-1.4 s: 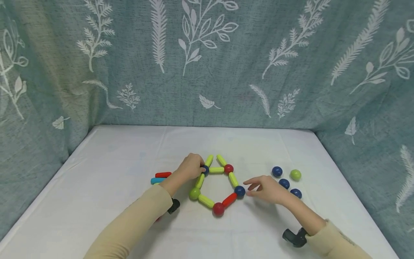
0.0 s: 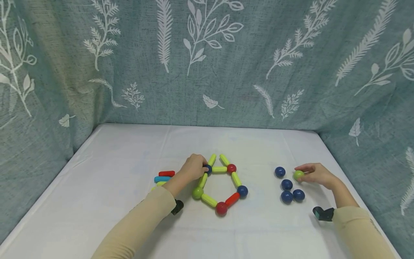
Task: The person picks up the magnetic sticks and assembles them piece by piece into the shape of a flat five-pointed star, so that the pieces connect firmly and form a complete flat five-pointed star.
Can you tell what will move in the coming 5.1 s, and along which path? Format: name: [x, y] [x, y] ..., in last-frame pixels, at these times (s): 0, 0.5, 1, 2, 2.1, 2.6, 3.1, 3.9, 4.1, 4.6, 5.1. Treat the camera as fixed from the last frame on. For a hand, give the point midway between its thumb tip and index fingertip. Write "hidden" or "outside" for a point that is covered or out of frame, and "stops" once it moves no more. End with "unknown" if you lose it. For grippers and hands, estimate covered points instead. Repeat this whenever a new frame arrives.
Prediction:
magnetic stick-and-ball pentagon assembly: [220, 187] [220, 187] [222, 191] [223, 194] [223, 194] [224, 194] [224, 194] stops
green magnetic ball: [298, 176] [297, 172] [288, 164] [233, 152] [231, 152] [224, 154] [225, 158] [224, 158] [224, 158] [224, 158] [221, 157]
left hand: [200, 166] [200, 167] [201, 170] [203, 173] stops
right hand: [285, 173] [284, 170] [276, 162] [224, 151] [222, 151] [215, 153] [215, 157] [227, 159] [230, 168] [238, 193] [238, 193]

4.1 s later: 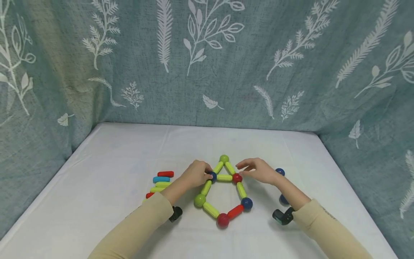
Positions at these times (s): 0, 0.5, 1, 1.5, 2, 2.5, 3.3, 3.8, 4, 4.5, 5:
magnetic stick-and-ball pentagon assembly: [223, 194] [223, 194] [224, 192] [224, 183] [224, 177] [223, 174] [221, 175] [220, 177] [220, 180] [219, 185] [219, 188]
green magnetic ball: [224, 159] [224, 159] [220, 158] [203, 157] [193, 160] [189, 162] [189, 163] [188, 165] [187, 166] [187, 170] [184, 169]
red magnetic stick: [166, 174] [166, 174] [166, 174] [166, 174] [166, 174] [166, 174] [166, 174] [166, 174] [166, 168] [199, 150] [217, 158]
left hand: [204, 173] [206, 173] [205, 173] [199, 175] [199, 177] [198, 177] [175, 167] [159, 173] [159, 167] [189, 151] [207, 158]
right hand: [229, 169] [237, 194] [238, 194] [237, 174] [233, 162] [228, 157] [228, 157] [227, 159] [228, 161] [227, 166] [227, 168]

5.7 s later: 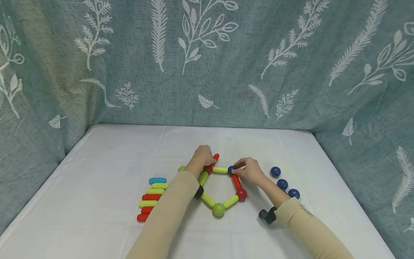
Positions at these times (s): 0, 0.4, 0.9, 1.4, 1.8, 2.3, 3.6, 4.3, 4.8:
green magnetic ball: [181, 169] [182, 171] [182, 173] [182, 172] [182, 172] [182, 188] [195, 215] stops
red magnetic stick: [214, 160] [214, 160] [214, 160] [214, 160] [213, 160] [205, 162] [192, 176] stops
left hand: [204, 160] [199, 163] [181, 169] [180, 170] [180, 170] [179, 184] [190, 208] [149, 179] [150, 177]
right hand: [224, 168] [224, 168] [224, 169] [228, 186] [233, 190] [236, 179] [226, 162] stops

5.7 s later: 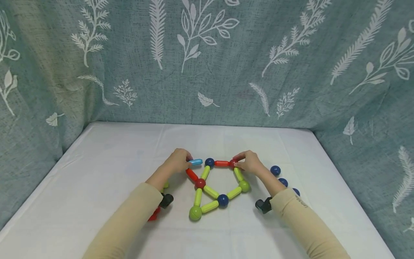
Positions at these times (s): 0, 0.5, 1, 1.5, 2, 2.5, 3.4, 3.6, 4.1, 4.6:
green magnetic ball: [195, 213] [195, 213] [195, 213] [195, 213] [196, 213] [183, 199] [182, 177] stops
red magnetic stick: [192, 175] [192, 175] [192, 175] [192, 175] [192, 176] [198, 167] [214, 164] stops
light blue magnetic stick: [195, 162] [198, 164] [198, 165] [198, 165] [198, 165] [209, 160] [227, 165] stops
left hand: [185, 162] [188, 163] [186, 165] [189, 171] [190, 209] [179, 197] [178, 176] stops
right hand: [225, 161] [225, 161] [225, 161] [225, 161] [226, 161] [233, 173] [236, 198] [238, 195] [263, 164] [265, 168]

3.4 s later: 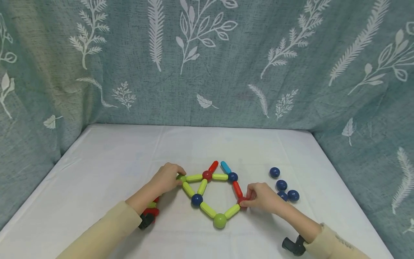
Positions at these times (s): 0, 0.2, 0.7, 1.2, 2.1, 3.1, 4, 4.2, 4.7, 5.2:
green magnetic ball: [181, 179] [181, 179] [181, 180] [182, 179] [182, 180] [182, 179] [181, 179] [182, 180] [180, 187] [178, 193]
dark blue magnetic ball: [274, 172] [274, 172] [274, 172] [274, 172] [255, 164] [219, 157] [220, 158] [220, 158] [216, 159] [209, 160]
left hand: [177, 178] [178, 177] [177, 178] [177, 178] [177, 178] [177, 178] [177, 178] [177, 178] [176, 184] [174, 193]
right hand: [235, 200] [237, 197] [262, 166] [264, 169] [246, 161] [212, 155] [218, 159] [224, 166] [234, 191] [237, 193]

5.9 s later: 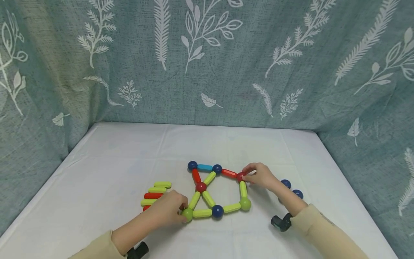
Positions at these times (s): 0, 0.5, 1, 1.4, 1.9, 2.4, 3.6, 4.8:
green magnetic ball: [188, 214] [192, 221] stops
light blue magnetic stick: [205, 168] [198, 170] stops
dark blue magnetic ball: [192, 166] [185, 171] [184, 172] [184, 172] [184, 172] [184, 172] [184, 172] hidden
lime green magnetic stick: [163, 185] [163, 185] [163, 185] [163, 185] [163, 184] [162, 184] [204, 154] [214, 159]
left hand: [181, 214] [185, 221] [184, 217] [158, 187] [152, 182] [153, 182] [196, 155] [202, 162]
right hand: [234, 174] [228, 168] stops

